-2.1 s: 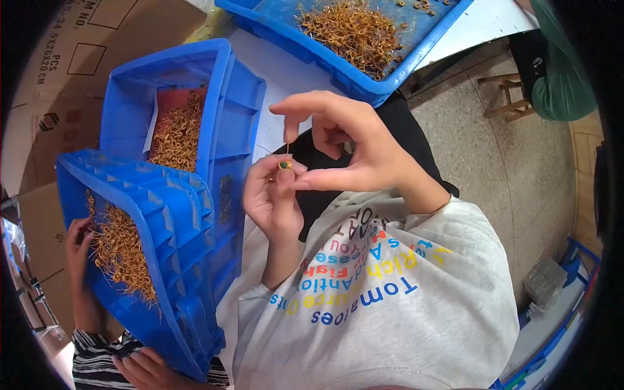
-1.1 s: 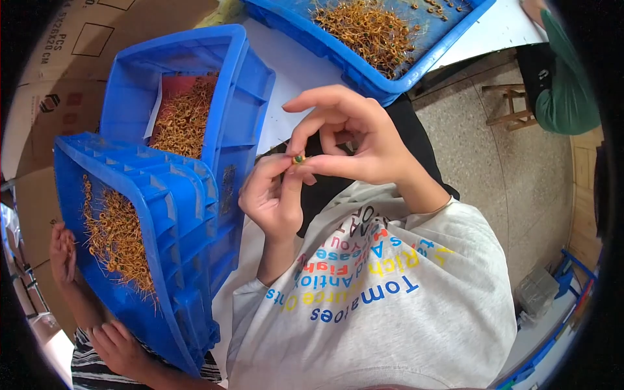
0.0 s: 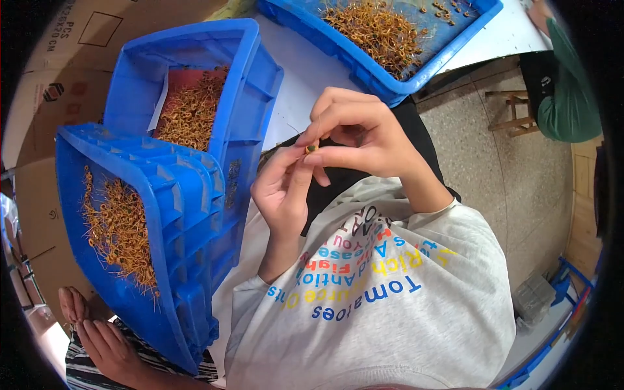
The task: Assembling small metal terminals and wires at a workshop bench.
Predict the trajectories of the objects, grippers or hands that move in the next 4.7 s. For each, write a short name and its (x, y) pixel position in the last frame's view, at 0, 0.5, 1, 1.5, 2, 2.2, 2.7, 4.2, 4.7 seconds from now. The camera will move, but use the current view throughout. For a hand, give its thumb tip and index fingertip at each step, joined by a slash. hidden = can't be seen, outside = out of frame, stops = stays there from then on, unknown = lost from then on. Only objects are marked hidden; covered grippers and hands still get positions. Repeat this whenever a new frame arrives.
small green ring coil with yellow and copper wires: (311, 148) (320, 143) (318, 166) (405, 24) hidden hidden hidden hidden hidden
small green ring coil with yellow and copper wires: hidden hidden hidden hidden hidden hidden hidden (179, 69) (192, 49)
left hand: (310, 163)/(309, 149) (335, 162)/(336, 150) (334, 153)/(335, 141) (330, 158)/(329, 148) (329, 157)/(329, 150) (328, 157)/(329, 150) (322, 163)/(323, 156) (324, 164)/(323, 153) (320, 137)/(319, 123)
right hand: (312, 158)/(306, 145) (319, 155)/(312, 140) (322, 170)/(315, 158) (393, 35)/(392, 19) outside (249, 15)/(249, 8) (207, 89)/(203, 90) (173, 50)/(179, 48) (186, 28)/(189, 35)

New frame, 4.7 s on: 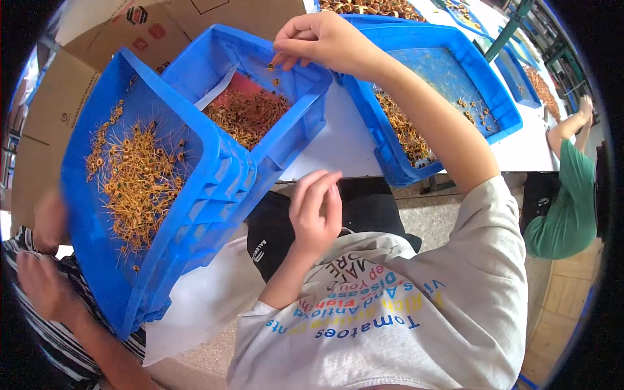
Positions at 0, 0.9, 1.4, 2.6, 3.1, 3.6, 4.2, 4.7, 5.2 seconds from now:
small green ring coil with yellow and copper wires: (271, 67) (349, 90) (372, 96) (364, 177) (380, 178) (366, 185) (372, 204) (366, 196) (379, 208)
left hand: (333, 188)/(338, 177) (352, 108)/(348, 95) (353, 149)/(346, 142) (367, 184)/(369, 178) (379, 185)/(381, 180) (360, 189)/(367, 184) (360, 204)/(372, 202) (357, 201)/(369, 203) (369, 209)/(379, 208)
right hand: (277, 48)/(275, 55) (362, 65)/(356, 74) (385, 78)/(381, 83) (397, 160)/(396, 154) (384, 169)/(388, 166) (389, 197)/(390, 193) (388, 198)/(386, 191) (390, 192)/(391, 196) (400, 192)/(399, 190)

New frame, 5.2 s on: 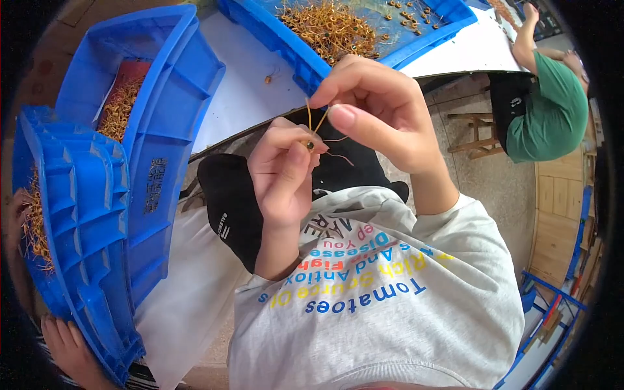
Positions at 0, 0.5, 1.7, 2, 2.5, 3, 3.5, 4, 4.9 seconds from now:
small green ring coil with yellow and copper wires: (308, 145) (331, 143) (307, 131) (311, 135) (304, 135) (312, 134) (315, 130) (319, 127) (327, 121)
left hand: (297, 152)/(310, 146) (317, 143)/(325, 148) (295, 138)/(305, 133) (301, 143)/(309, 134) (301, 142)/(304, 130) (309, 140)/(315, 132) (308, 136)/(318, 132) (296, 111)/(292, 100) (336, 137)/(330, 116)
right hand: (331, 115)/(328, 113) (330, 120)/(336, 122) (340, 120)/(339, 115) (341, 136)/(340, 128) (349, 133)/(349, 127) (344, 147)/(346, 139) (347, 137)/(351, 131) (387, 48)/(391, 45) (366, 126)/(362, 110)

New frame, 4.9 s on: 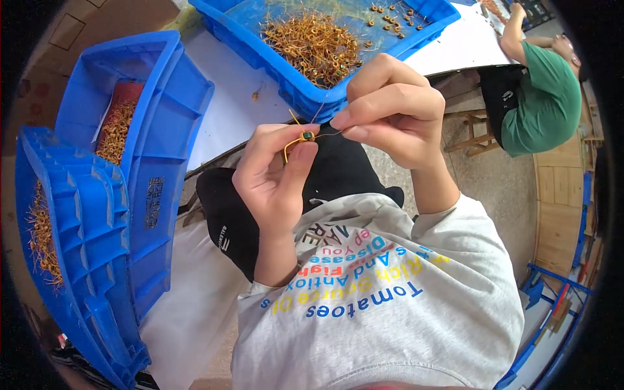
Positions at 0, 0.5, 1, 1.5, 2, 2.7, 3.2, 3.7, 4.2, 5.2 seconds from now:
small green ring coil with yellow and copper wires: (307, 136) (309, 147) (317, 148) (321, 144) (310, 138) (317, 144) hidden hidden hidden hidden
small green ring coil with yellow and copper wires: (255, 96) (255, 96) (255, 96) (255, 96) (255, 96) (255, 96) (258, 110) (261, 127) (265, 147) (297, 155)
left hand: (319, 150)/(311, 130) (318, 156)/(308, 144) (316, 155)/(312, 144) (319, 152)/(317, 141) (311, 145)/(310, 134) (317, 148)/(320, 138) (292, 113)/(288, 106) (254, 103)/(250, 104) (260, 154)/(263, 131) (280, 161)/(301, 150)
right hand: (344, 138)/(337, 123) (324, 139)/(315, 129) (351, 123)/(350, 117) (335, 133)/(332, 132) (331, 152)/(332, 145) (338, 156)/(343, 149) (352, 59)/(348, 62) (355, 59)/(358, 52) (341, 105)/(334, 92) (333, 148)/(335, 147)

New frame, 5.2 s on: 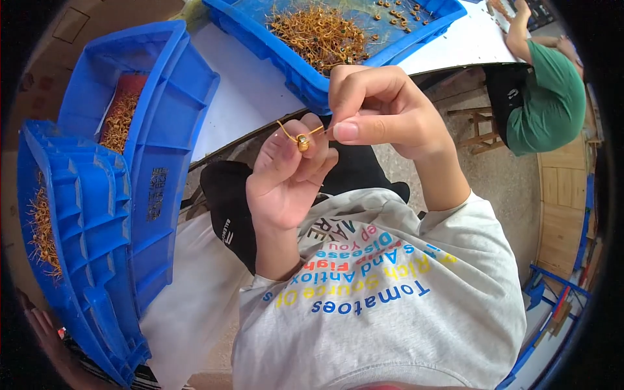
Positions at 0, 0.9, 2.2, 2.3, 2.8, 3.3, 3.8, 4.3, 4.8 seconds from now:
small green ring coil with yellow and copper wires: (302, 142) (295, 122) (292, 119) (299, 120) (301, 125) (296, 127) (307, 139) (298, 134) (299, 134)
left hand: (285, 148)/(306, 138) (293, 137)/(293, 132) (288, 133)/(287, 123) (296, 132)/(292, 126) (300, 135)/(294, 130) (294, 139)/(289, 130) (311, 150)/(301, 140) (303, 140)/(290, 136) (309, 138)/(296, 131)
right hand: (339, 135)/(341, 135) (319, 126)/(317, 116) (316, 122)/(319, 113) (316, 123)/(318, 113) (323, 138)/(324, 128) (328, 142)/(329, 131) (334, 140)/(330, 125) (327, 145)/(327, 136) (342, 143)/(337, 135)

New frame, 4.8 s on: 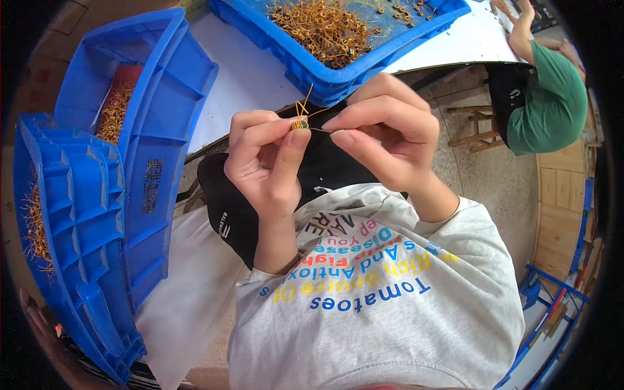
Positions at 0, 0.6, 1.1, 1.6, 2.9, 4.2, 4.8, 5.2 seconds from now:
small green ring coil with yellow and copper wires: (300, 125) (307, 124) (309, 121) (312, 130) (310, 150) (317, 154) (305, 136) (305, 137)
left hand: (310, 130)/(297, 122) (305, 129)/(300, 120) (312, 127)/(305, 120) (311, 139)/(304, 136) (303, 161)/(302, 148) (307, 158)/(316, 142) (296, 146)/(297, 140) (298, 145)/(299, 139)
right hand: (344, 135)/(340, 127) (333, 120)/(330, 117) (332, 115)/(332, 116) (335, 108)/(336, 111) (324, 135)/(324, 132) (330, 144)/(327, 139) (336, 146)/(334, 138) (331, 155)/(332, 149)

